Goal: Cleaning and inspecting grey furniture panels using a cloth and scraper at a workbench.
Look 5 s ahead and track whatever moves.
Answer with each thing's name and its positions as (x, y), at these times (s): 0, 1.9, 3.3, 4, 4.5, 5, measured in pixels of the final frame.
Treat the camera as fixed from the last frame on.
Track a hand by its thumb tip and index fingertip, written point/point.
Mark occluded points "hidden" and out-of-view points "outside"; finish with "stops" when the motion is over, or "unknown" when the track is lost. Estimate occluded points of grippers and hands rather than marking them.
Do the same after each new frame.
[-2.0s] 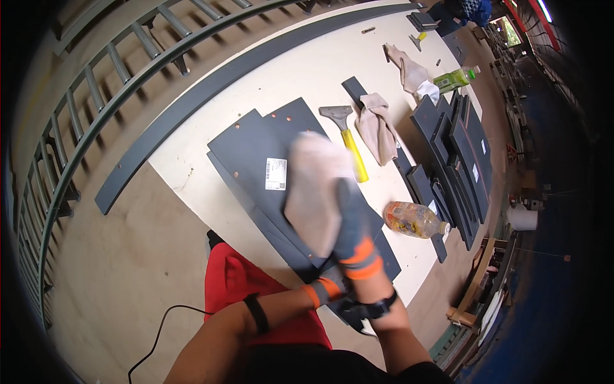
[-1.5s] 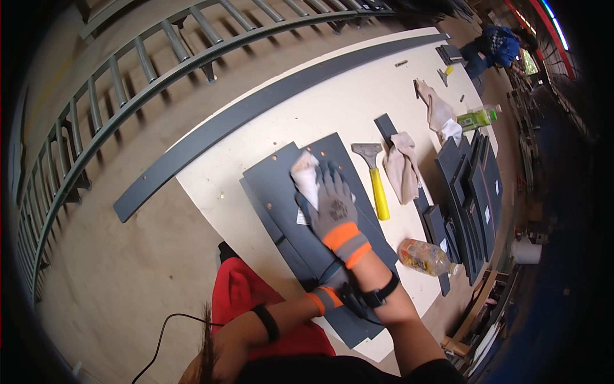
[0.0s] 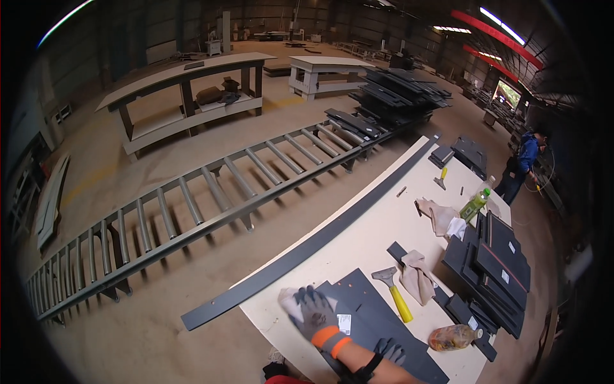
pale pink wiping cloth: (293, 302) (352, 264) (362, 322) (380, 351) (410, 364) (407, 371)
long grey panel with label: (357, 344) (375, 336) (358, 360) (349, 359) (340, 354) (353, 353)
left hand: (382, 297)/(394, 292) (362, 349)/(365, 345) (329, 277)/(322, 277) (320, 270)/(314, 272) (316, 264)/(310, 262) (324, 278)/(317, 277)
right hand: (295, 312)/(304, 289) (349, 266)/(346, 261) (359, 340)/(374, 329) (372, 362)/(396, 357) (401, 376)/(418, 373) (392, 370)/(414, 371)

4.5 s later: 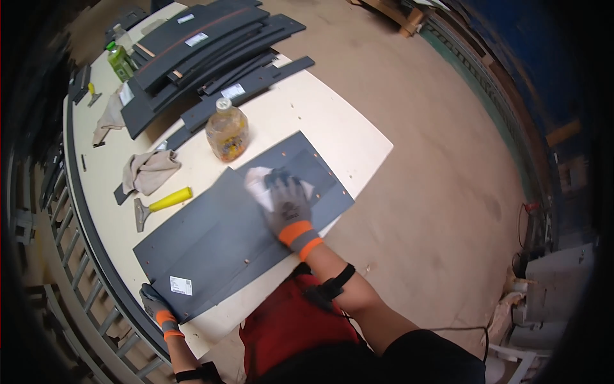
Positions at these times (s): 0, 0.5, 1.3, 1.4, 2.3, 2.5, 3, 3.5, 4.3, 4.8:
pale pink wiping cloth: (263, 185) (269, 194) (291, 168) (281, 172) (162, 277) (193, 279) (358, 148) (355, 140) (325, 22) (303, 6)
long grey panel with label: (251, 240) (247, 233) (238, 237) (238, 239) (253, 233) (253, 233) (251, 236) (236, 231) (223, 72) (209, 54)
left hand: (144, 284)/(147, 284) (154, 280)/(158, 282) (186, 318)/(190, 313) (185, 317)/(189, 311) (155, 314)/(150, 308) (164, 269)/(148, 258) (160, 292)/(147, 294) (143, 315)/(133, 299) (128, 126)/(139, 119) (126, 102)/(132, 98)
right hand: (275, 198)/(281, 174) (262, 213)/(272, 184) (291, 186)/(307, 157) (279, 192)/(293, 162) (168, 301)/(170, 288) (213, 282)/(200, 256) (349, 154)/(351, 167) (339, 163)/(344, 145) (319, 18)/(318, 25) outside/(299, 12)

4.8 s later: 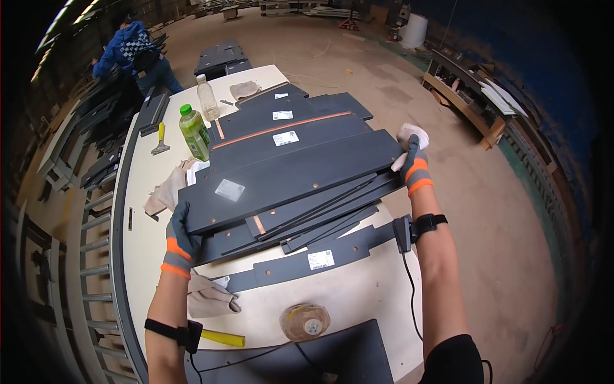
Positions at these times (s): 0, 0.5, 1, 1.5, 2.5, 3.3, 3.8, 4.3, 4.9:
pale pink wiping cloth: (411, 139) (410, 130) (451, 309) (420, 368) (334, 383) outside (291, 361) (319, 343) (366, 326)
long grey panel with label: (293, 178) (291, 170) (275, 187) hidden hidden hidden hidden hidden hidden
small grey panel with groove: (259, 367) (259, 367) (270, 383) outside (286, 381) outside outside outside (290, 383)
left hand: (181, 206)/(190, 200) (168, 210)/(170, 208) (220, 367)/(206, 349) (262, 375)/(251, 358) (299, 369)/(290, 350) (288, 374)/(272, 356) outside/(230, 380) outside/(231, 379) outside
right hand: (411, 132)/(403, 142) (410, 127)/(399, 132) (477, 301)/(460, 283) (447, 369)/(434, 348) outside/(341, 375) outside (281, 370)/(296, 352) (307, 355)/(323, 341) (357, 336)/(363, 321)

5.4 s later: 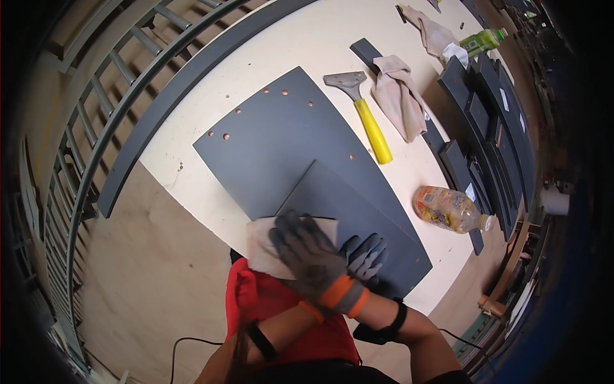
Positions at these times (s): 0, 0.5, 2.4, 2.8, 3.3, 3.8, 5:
pale pink wiping cloth: (269, 248) (262, 232) (321, 149) (302, 163) (286, 190) (404, 287) (262, 228)
small grey panel with groove: (338, 219) (345, 218) (329, 226) (320, 235) (311, 247) (337, 226) (342, 244)
left hand: (376, 284)/(392, 271) (377, 277)/(386, 253) (373, 252)/(378, 231) (337, 246)/(359, 231) (359, 257)/(373, 239) (353, 272)/(365, 248) (334, 187)/(356, 171)
right hand: (285, 258)/(279, 223) (269, 251)/(265, 216) (322, 175)/(340, 140) (301, 202)/(311, 164) (287, 217)/(299, 178) (420, 299)/(399, 271) (256, 250)/(283, 236)

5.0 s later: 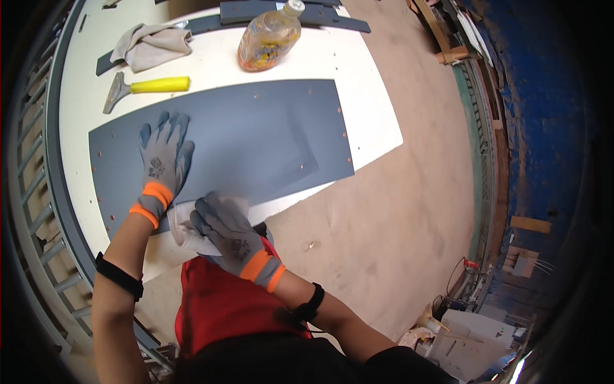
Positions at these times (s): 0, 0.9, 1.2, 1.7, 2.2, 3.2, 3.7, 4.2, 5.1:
pale pink wiping cloth: (192, 223) (212, 121) (156, 157) (292, 87) (343, 117) (369, 170) (284, 93) (290, 110) (349, 160)
small grey panel with groove: (245, 158) (232, 160) (240, 156) (233, 160) (244, 158) (235, 156) (248, 149) stops
left hand: (188, 143)/(186, 116) (198, 196)/(166, 175) (199, 198)/(169, 177) (236, 220)/(208, 183) (215, 220)/(220, 188) (241, 139)/(229, 105) (262, 143)/(248, 107) (262, 142)/(247, 106) (264, 68)/(231, 29)
right hand: (211, 237)/(205, 209) (206, 139)/(224, 108) (173, 165)/(167, 139) (286, 97)/(306, 81) (351, 122)/(346, 110) (393, 174)/(375, 159) (287, 115)/(300, 90) (294, 135)/(303, 108) (379, 158)/(355, 143)

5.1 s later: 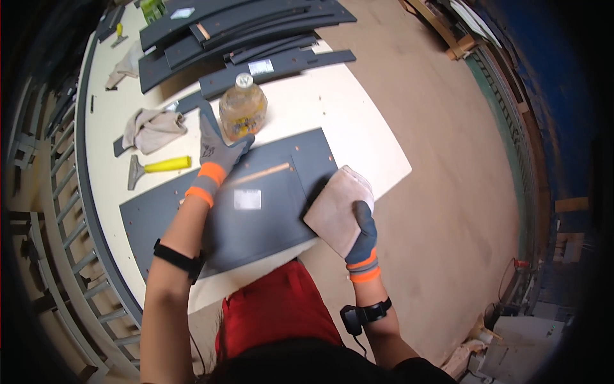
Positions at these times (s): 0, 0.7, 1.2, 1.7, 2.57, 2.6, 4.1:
pale pink wiping cloth: (338, 209) (306, 160) (325, 140) (279, 166) (283, 168) (276, 171) (217, 272)
small grey panel with groove: (251, 204) (251, 204) (251, 204) (251, 204) (239, 215) (240, 214) (242, 202)
clear bottle of amber liquid: (243, 110) (268, 115) (247, 107) stops
left hand: (247, 136)/(209, 107) (250, 124)/(274, 109) (254, 128)/(237, 99) (272, 240)/(259, 218) (276, 231)/(269, 215) (278, 233)/(271, 218) (285, 191)/(268, 175)
right hand: (365, 203)/(344, 189) (336, 143)/(308, 137) (354, 126)/(324, 117) (282, 178)/(294, 153) (294, 183)/(288, 149) (285, 187)/(276, 153) (231, 270)/(205, 259)

